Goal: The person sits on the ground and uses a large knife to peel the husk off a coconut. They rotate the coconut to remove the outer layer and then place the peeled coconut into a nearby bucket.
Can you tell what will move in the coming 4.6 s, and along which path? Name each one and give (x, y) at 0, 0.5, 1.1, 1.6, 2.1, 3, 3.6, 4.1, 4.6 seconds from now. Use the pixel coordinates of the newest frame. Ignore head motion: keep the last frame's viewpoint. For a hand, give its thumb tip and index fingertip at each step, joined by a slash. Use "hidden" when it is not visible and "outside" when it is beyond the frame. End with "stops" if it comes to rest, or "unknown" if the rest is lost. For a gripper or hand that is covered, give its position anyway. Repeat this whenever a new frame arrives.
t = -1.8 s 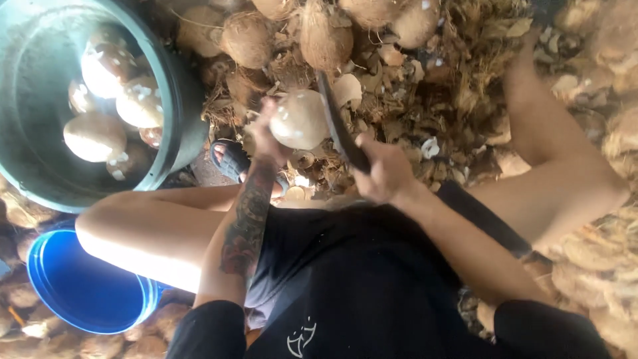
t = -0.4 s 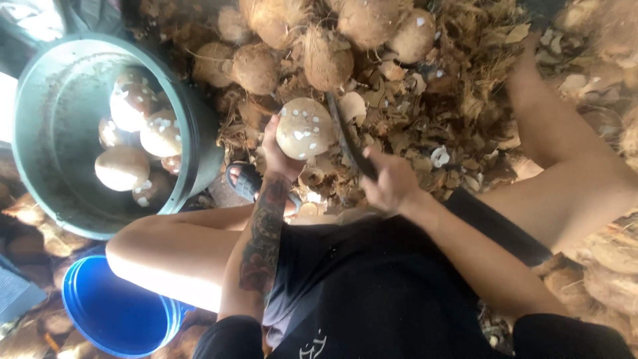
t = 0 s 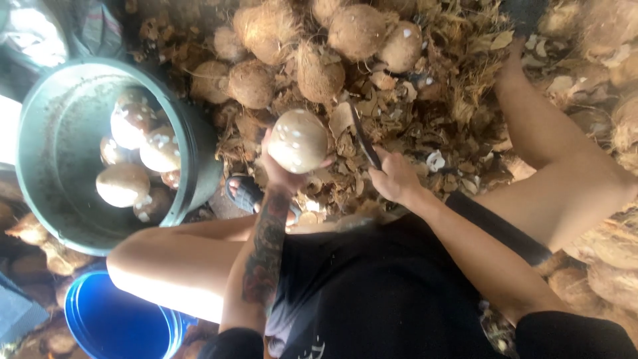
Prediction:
pale peeled coconut: (298, 142) (301, 144) (302, 142) (304, 149) (303, 150) (296, 148) (282, 170) (182, 167) (155, 197)
large dark knife: (364, 140) (361, 146) (337, 149) (333, 157) (330, 172) (350, 139) (323, 147) (314, 166) (314, 166)
left hand: (267, 119)/(302, 114) (273, 124)/(304, 122) (276, 126)/(297, 119) (277, 128)/(304, 124) (273, 131)/(305, 130) (265, 134)/(296, 131) (251, 154)/(273, 156) (131, 184)/(157, 159) (50, 228)/(127, 202)
right hand: (373, 173)/(373, 174) (363, 174)/(364, 162) (358, 186)/(357, 177) (353, 194)/(356, 182) (352, 198)/(352, 188) (358, 174)/(363, 149) (346, 172)/(347, 152) (197, 190)/(162, 146) (173, 212)/(137, 188)

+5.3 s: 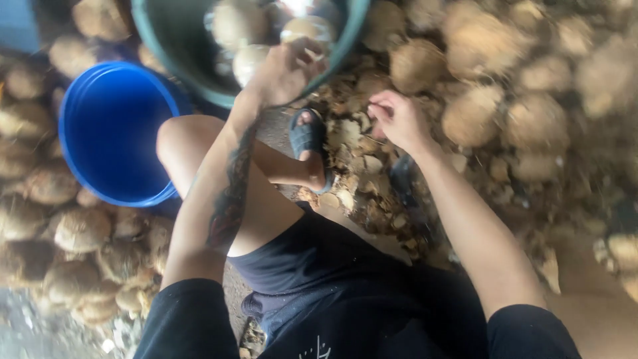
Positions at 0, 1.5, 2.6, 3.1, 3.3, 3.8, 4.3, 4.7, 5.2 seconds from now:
large dark knife: (402, 179) (549, 253) (545, 257) outside (418, 219) (418, 218) (421, 216) (440, 192) (425, 218)
brown fibrous coconut: (417, 66) (417, 66) (405, 109) (406, 158) (419, 164) (415, 161) (405, 144) (410, 141) (410, 177)
left hand: (325, 63)/(321, 64) (392, 113)/(380, 66) (383, 88)/(396, 87) (387, 125)/(405, 133) (417, 131)/(410, 129) (404, 125)/(412, 126) (390, 112)/(412, 114) (394, 112)/(418, 123) (391, 139)/(413, 143)
right hand: (373, 110)/(371, 106) (522, 266)/(517, 271) (480, 259)/(489, 266) (452, 270)/(456, 277) (400, 242)/(403, 250) (399, 244)/(400, 259) (402, 235)/(397, 247) (423, 224)/(429, 221) (455, 190)/(455, 181)

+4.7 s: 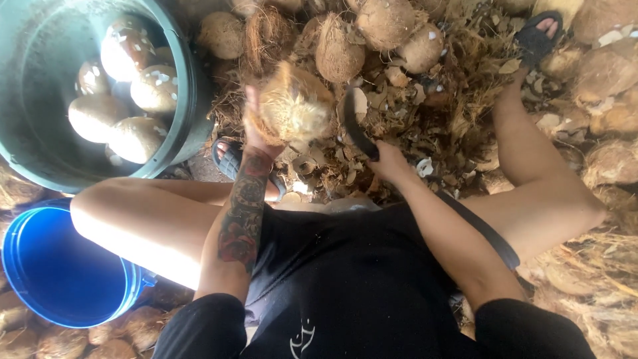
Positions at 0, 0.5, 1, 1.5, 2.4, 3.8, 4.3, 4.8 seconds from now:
large dark knife: (357, 128) (370, 156) stops
brown fibrous coconut: (292, 107) (319, 134) (325, 157) (355, 149) (330, 94) (366, 119) (358, 128) (344, 105)
strip of coconut husk: hidden hidden (380, 114) (424, 88) hidden hidden hidden hidden
thick strip of coconut husk: hidden hidden hidden hidden hidden (456, 41) (426, 47) (504, 56)
left hand: (263, 93)/(294, 87) (281, 115)/(307, 105) (274, 168)/(307, 133) (337, 149)/(361, 119) (307, 64)/(336, 67) (340, 112)/(371, 82) (347, 123)/(365, 93) (322, 93)/(343, 90)
right hand: (366, 163)/(372, 157) (354, 118)/(350, 111) (395, 77)/(375, 96) (483, 38)/(451, 51) (453, 75)/(457, 72) (540, 12)/outside (417, 68)/(403, 67) (499, 73)/(506, 64)

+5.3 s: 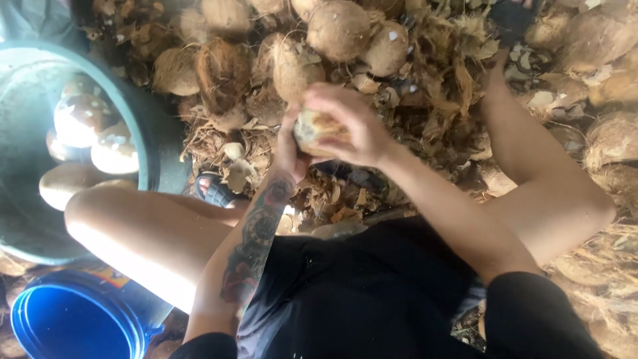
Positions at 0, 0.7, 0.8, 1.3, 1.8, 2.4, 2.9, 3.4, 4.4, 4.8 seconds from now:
brown fibrous coconut: (321, 132) (316, 174) (317, 175) (313, 156) (303, 145) (303, 139) (301, 151) (312, 155) (301, 176) (307, 178)
strip of coconut husk: hidden hidden (318, 134) (330, 63) (456, 51) hidden hidden hidden hidden hidden
left hand: (298, 99)/(326, 107) (320, 191)/(334, 141) (313, 185)/(327, 138) (307, 162)/(310, 118) (274, 131)/(299, 115) (276, 119)/(302, 120) (288, 133)/(294, 125) (295, 139)/(303, 119) (280, 184)/(309, 137) (303, 182)/(311, 138)
right hand: (316, 126)/(310, 112) (354, 73)/(343, 134) (366, 53)/(365, 106) (326, 116)/(316, 103) (459, 76)/(464, 79) (317, 131)/(318, 132) (310, 140)/(312, 138) (323, 153)/(322, 131) (335, 122)/(334, 125) (341, 128)/(343, 129)

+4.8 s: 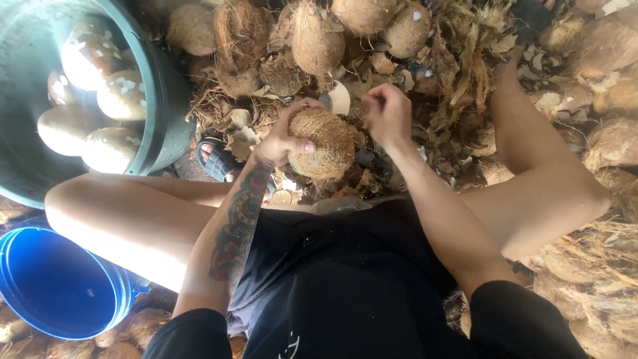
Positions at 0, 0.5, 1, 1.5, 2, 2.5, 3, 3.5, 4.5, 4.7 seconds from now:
brown fibrous coconut: (321, 144) (324, 144) (316, 116) (314, 113) (307, 106) (309, 111) (306, 114) (313, 105) (318, 117) (320, 118)
left hand: (318, 146)/(328, 105) (336, 149)/(327, 106) (307, 93)/(320, 86) (301, 87)/(318, 85) (273, 90)/(305, 73) (274, 87)/(302, 78) (271, 94)/(298, 81) (277, 89)/(310, 80) (292, 86)/(319, 87) (303, 93)/(328, 97)
right hand: (359, 100)/(360, 102) (359, 104)/(360, 104) (332, 116)/(328, 118) (333, 105)/(333, 105) (349, 109)/(350, 99) (359, 95)/(356, 97) (362, 92)/(363, 93) (352, 98)/(339, 90) (361, 87)/(360, 88) (328, 119)/(332, 109)

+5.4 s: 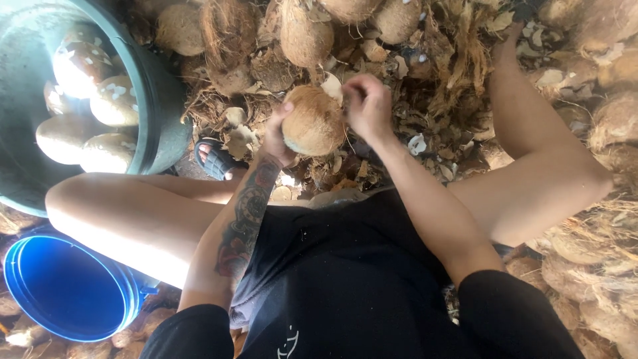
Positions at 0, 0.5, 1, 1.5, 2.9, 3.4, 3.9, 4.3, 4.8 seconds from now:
brown fibrous coconut: (312, 121) (314, 117) (309, 119) (307, 123) (305, 118) (311, 104) (303, 104) stops
left hand: (296, 96)/(311, 84) (295, 97)/(308, 82) (291, 98)/(306, 80) (275, 103)/(305, 86) (272, 99)/(303, 82) (280, 84)/(319, 76) (268, 86)/(303, 82) (270, 82)/(304, 84) (262, 88)/(303, 85)
right hand: (343, 88)/(341, 93) (343, 89)/(340, 93) (342, 89)/(342, 95) (354, 83)/(352, 86) (322, 105)/(321, 110) (303, 142)/(305, 122) (388, 54)/(393, 63) (337, 88)/(340, 91) (340, 87)/(340, 91)

